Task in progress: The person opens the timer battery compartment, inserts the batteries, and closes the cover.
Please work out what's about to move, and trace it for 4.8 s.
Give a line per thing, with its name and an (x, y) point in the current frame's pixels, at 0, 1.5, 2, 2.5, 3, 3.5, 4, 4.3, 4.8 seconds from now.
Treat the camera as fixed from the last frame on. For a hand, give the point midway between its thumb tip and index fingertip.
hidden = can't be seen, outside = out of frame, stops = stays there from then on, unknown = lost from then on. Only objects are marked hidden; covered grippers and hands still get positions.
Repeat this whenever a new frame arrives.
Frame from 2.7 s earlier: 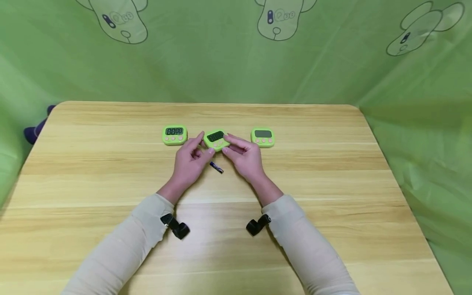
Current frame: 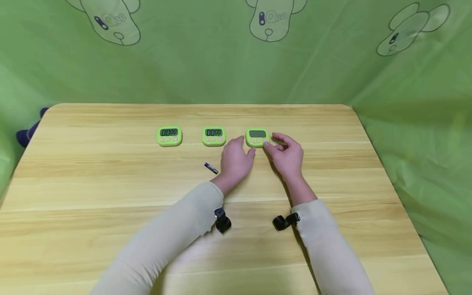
green digital timer: (257, 137) (246, 146) (223, 151) (213, 153) (213, 157) (211, 158) (209, 156) (206, 154) (205, 153)
green battery cover: hidden hidden (232, 151) (221, 151) (220, 154) (219, 153) (220, 151) (226, 152) (234, 154)
left hand: (260, 142) (248, 143) (228, 147) (218, 150) (219, 153) (219, 153) (215, 151) stops
right hand: (279, 139) (263, 151) (245, 153) (232, 151) (230, 153) (229, 154) (230, 150) (236, 150) (247, 152)

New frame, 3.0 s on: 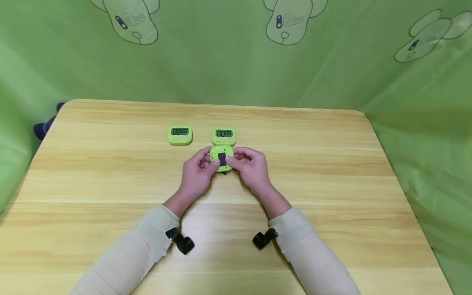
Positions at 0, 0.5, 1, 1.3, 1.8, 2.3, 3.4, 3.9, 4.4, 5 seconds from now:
small black battery: (224, 173) (224, 173) (224, 173) (224, 173) (224, 173) (224, 173) (233, 170) (229, 158) (224, 152) (226, 155)
green battery cover: (230, 155) (229, 155) (230, 153) (235, 154) (243, 156) (243, 156) hidden hidden hidden hidden
right hand: (240, 155) (238, 156) (240, 152) (246, 152) (257, 155) (238, 168) (243, 167) (242, 161) stops

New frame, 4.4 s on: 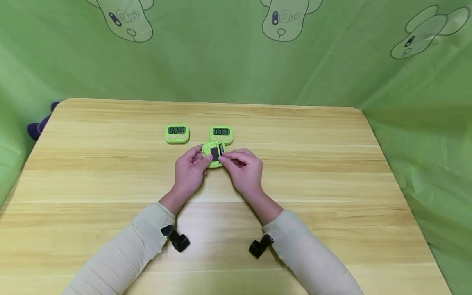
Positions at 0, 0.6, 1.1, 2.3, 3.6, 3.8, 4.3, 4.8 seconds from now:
green digital timer: (214, 154) (216, 156) (217, 157) (217, 156) (218, 161) (218, 160) (221, 156) (237, 160)
green battery cover: hidden hidden hidden (241, 153) (227, 159) (227, 157) (229, 159) hidden
left hand: (221, 150) (222, 151) (223, 152) (223, 152) (226, 154) (225, 154) (226, 153) (242, 157)
right hand: (234, 157) (237, 156) (237, 157) (250, 155) (238, 161) (237, 159) (239, 162) (256, 163)

